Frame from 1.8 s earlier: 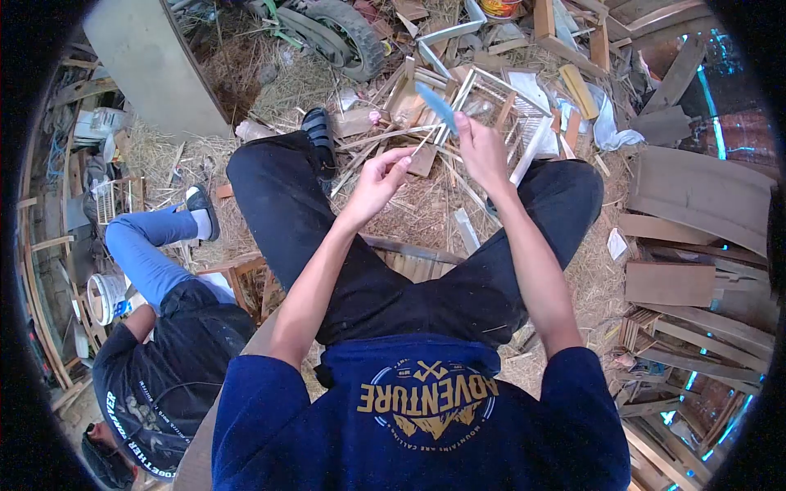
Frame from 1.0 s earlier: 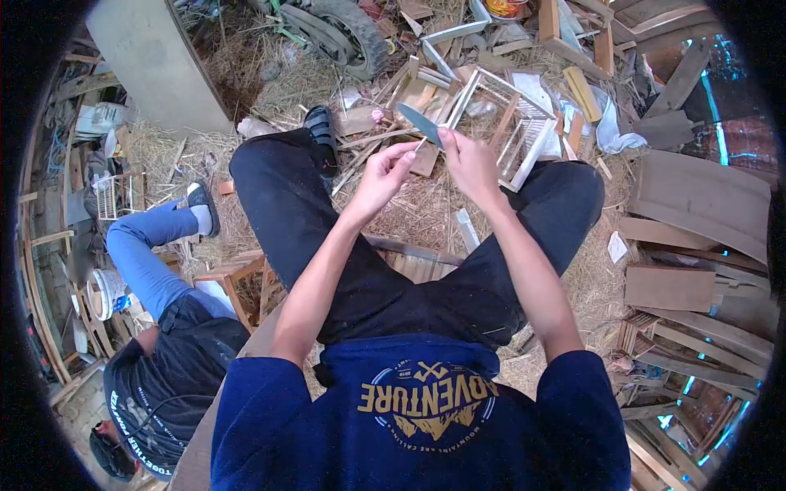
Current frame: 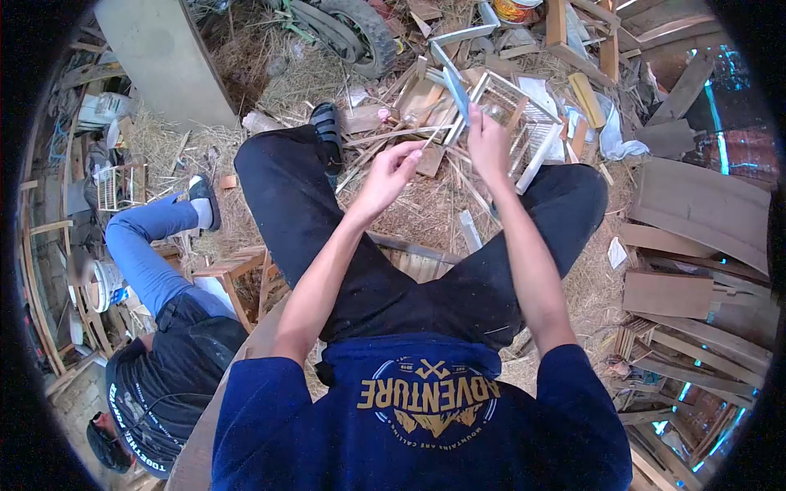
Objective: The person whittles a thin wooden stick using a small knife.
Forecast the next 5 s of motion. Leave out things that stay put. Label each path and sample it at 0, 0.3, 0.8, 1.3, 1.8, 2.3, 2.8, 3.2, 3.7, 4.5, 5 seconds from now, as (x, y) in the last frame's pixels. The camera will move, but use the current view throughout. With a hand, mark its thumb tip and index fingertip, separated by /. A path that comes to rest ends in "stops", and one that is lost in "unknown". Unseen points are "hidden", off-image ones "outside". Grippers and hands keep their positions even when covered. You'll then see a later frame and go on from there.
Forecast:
small steel knife: (464, 106) (457, 107) (437, 126) (435, 129) (432, 132) (430, 134) (424, 136) (427, 127) (433, 118) (456, 110) (460, 110)
right hand: (472, 107)/(465, 119) (466, 111)/(458, 128) (448, 125)/(449, 143) (449, 124)/(452, 146) (449, 128)/(447, 147) (444, 130)/(447, 155) (437, 133)/(439, 154) (429, 135)/(433, 148) (438, 125)/(439, 157) (468, 113)/(461, 146) (469, 119)/(464, 129)

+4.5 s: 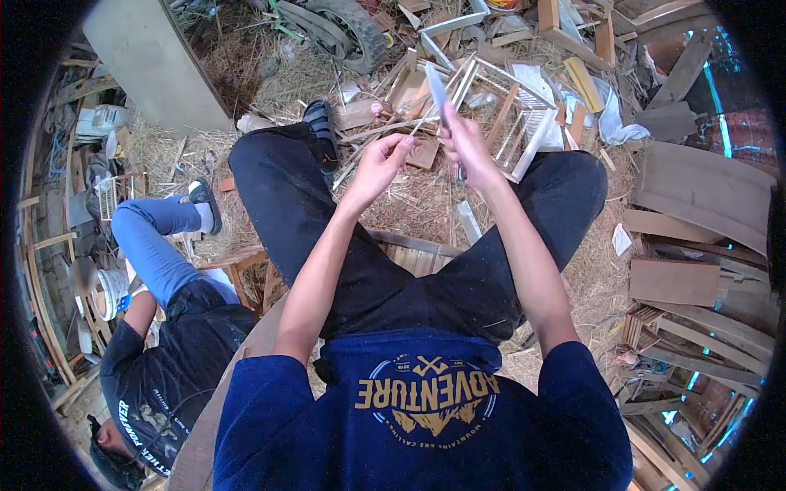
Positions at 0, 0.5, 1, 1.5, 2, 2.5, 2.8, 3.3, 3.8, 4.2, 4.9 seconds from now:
small steel knife: (441, 99) (445, 99) (431, 112) (427, 120) (424, 119) (441, 99) (417, 117) (418, 113) (449, 91) (463, 80) (467, 78)
left hand: (412, 142)/(420, 142) (408, 148)/(411, 145) (405, 150)/(409, 151) (412, 154)/(415, 157) (413, 146)/(418, 148) (413, 146)/(419, 145) (411, 140)/(416, 139) (415, 140)/(421, 142) (408, 139)/(411, 150) (406, 137)/(408, 148) (400, 139)/(401, 149)
right hand: (453, 102)/(448, 136) (455, 108)/(452, 119) (447, 114)/(445, 132) (441, 118)/(440, 135) (439, 116)/(438, 137) (453, 104)/(445, 124) (429, 121)/(428, 131) (424, 119)/(430, 136) (456, 96)/(456, 131) (470, 89)/(461, 121) (476, 88)/(463, 108)

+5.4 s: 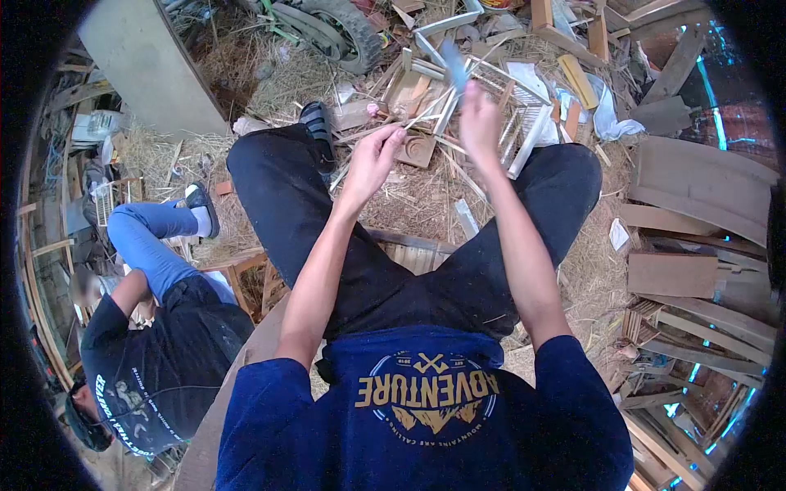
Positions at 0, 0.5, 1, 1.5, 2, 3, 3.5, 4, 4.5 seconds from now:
small steel knife: (459, 76) (420, 114) (438, 90) (421, 109) (434, 99) (441, 91) (420, 104) (419, 106) (438, 93)
thin wooden stick: (416, 117) (409, 126) (417, 122) (421, 96) (425, 110) (421, 119) (415, 125) (412, 121) (416, 115)
left hand: (403, 133)/(402, 141) (399, 137)/(399, 144) (404, 138)/(405, 145) (411, 144)/(421, 136) (412, 146)/(419, 138) (408, 146)/(412, 137) (408, 144)/(407, 135) stops
right hand: (470, 83)/(456, 103) (439, 111)/(436, 117) (445, 98)/(440, 108) (435, 113)/(433, 113) (441, 108)/(437, 117) (447, 96)/(441, 105) (431, 109)/(430, 119) (434, 106)/(431, 116) (446, 100)/(441, 112)

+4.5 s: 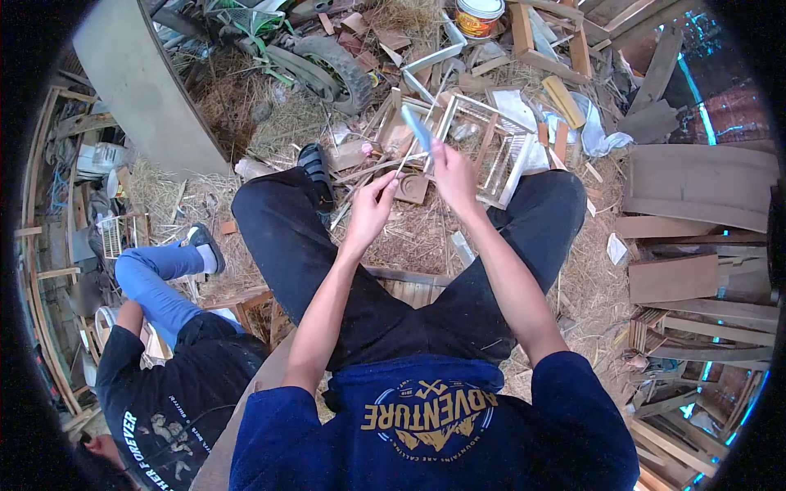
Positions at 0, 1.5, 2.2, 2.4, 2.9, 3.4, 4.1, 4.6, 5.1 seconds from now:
small steel knife: (424, 136) (397, 165) (389, 172) (391, 171) (406, 163) (428, 141) (407, 165) (430, 141) (403, 169)
thin wooden stick: (404, 160) (380, 164) (384, 209) (383, 201) (390, 187) (386, 171) (391, 186) (392, 170) (384, 195)
left hand: (395, 183)/(397, 174) (386, 169)/(393, 174) (395, 178)/(395, 162) (392, 180)/(400, 170) (394, 182)/(399, 185) (383, 179)/(385, 158) (393, 182)/(404, 183) (390, 177)/(396, 159) (391, 189)/(400, 175)
right hand: (431, 144)/(428, 154) (392, 184)/(396, 185) (395, 181)/(400, 164) (399, 181)/(403, 160) (410, 175)/(416, 153) (431, 153)/(442, 136) (412, 179)/(420, 158) (431, 152)/(446, 140) (415, 168)/(426, 156)

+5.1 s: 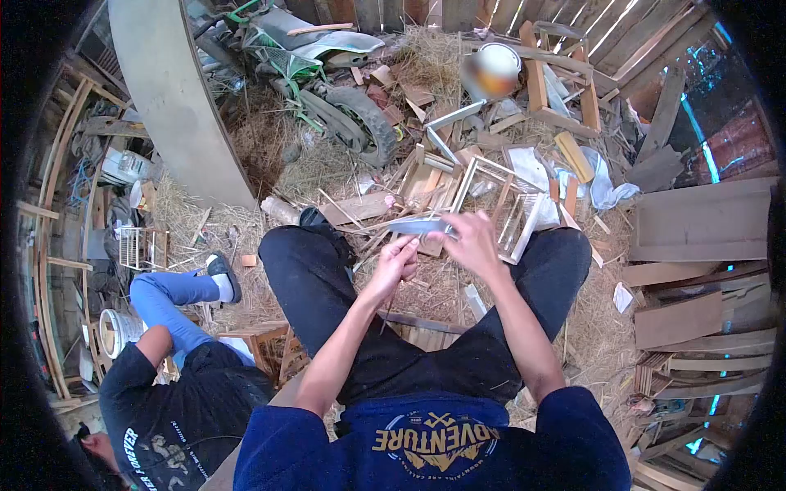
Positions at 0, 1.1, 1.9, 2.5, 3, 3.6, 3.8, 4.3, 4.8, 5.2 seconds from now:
small steel knife: (427, 226) (407, 232) (418, 228) (466, 191) (412, 209) (410, 222) (419, 218) (488, 170) (407, 224) (400, 229)
thin wooden stick: (409, 248) (412, 239) (413, 246) (408, 228) (409, 228) (411, 232) (413, 232) (411, 224) (402, 231) (405, 232)
left hand: (416, 242)/(423, 231) (413, 239)/(418, 220) (414, 234)/(421, 217) (405, 226)/(417, 224) (408, 230)/(408, 249) (408, 233)/(407, 240) (411, 230)/(411, 234) (405, 236)/(410, 231) (399, 229)/(404, 217) (404, 233)/(408, 217)
right hand: (438, 225)/(448, 215) (418, 242)/(428, 239) (428, 237)/(438, 222) (470, 203)/(482, 206) (420, 221)/(434, 217) (420, 233)/(427, 224) (429, 227)/(437, 215) (490, 183)/(495, 192) (420, 231)/(419, 222) (412, 238)/(414, 228)

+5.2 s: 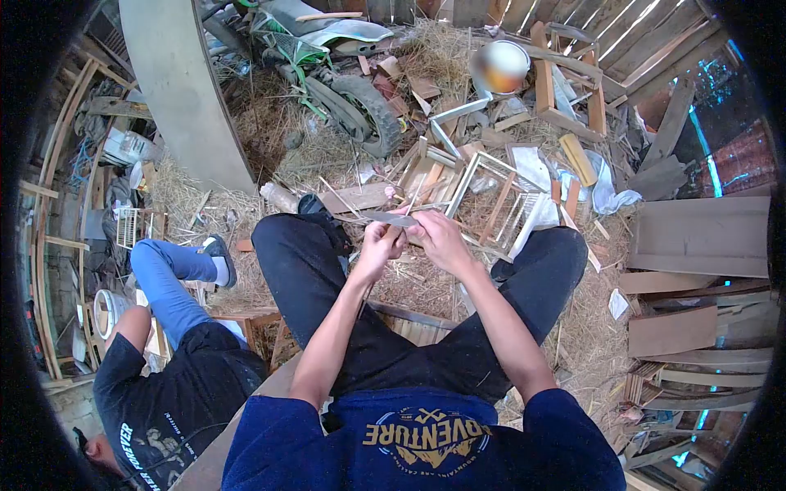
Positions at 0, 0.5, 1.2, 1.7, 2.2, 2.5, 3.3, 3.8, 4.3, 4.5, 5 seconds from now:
small steel knife: (398, 220) (411, 224) (418, 210) (408, 222) (491, 177) (409, 217) (506, 162) (394, 218) (438, 189) (493, 163) (400, 220)
thin wooden stick: (403, 223) (413, 232) (403, 218) (416, 214) (414, 214) (408, 227) (414, 221) (410, 215) stops
right hand: (409, 229)/(412, 219) (427, 229)/(432, 214) (430, 221)/(434, 211) (422, 230)/(425, 216) (495, 185)/(492, 185) (420, 226)/(424, 214) (506, 178)/(504, 183) (408, 230)/(412, 218) (449, 202)/(452, 195) (493, 181)/(490, 181) (414, 229)/(416, 219)

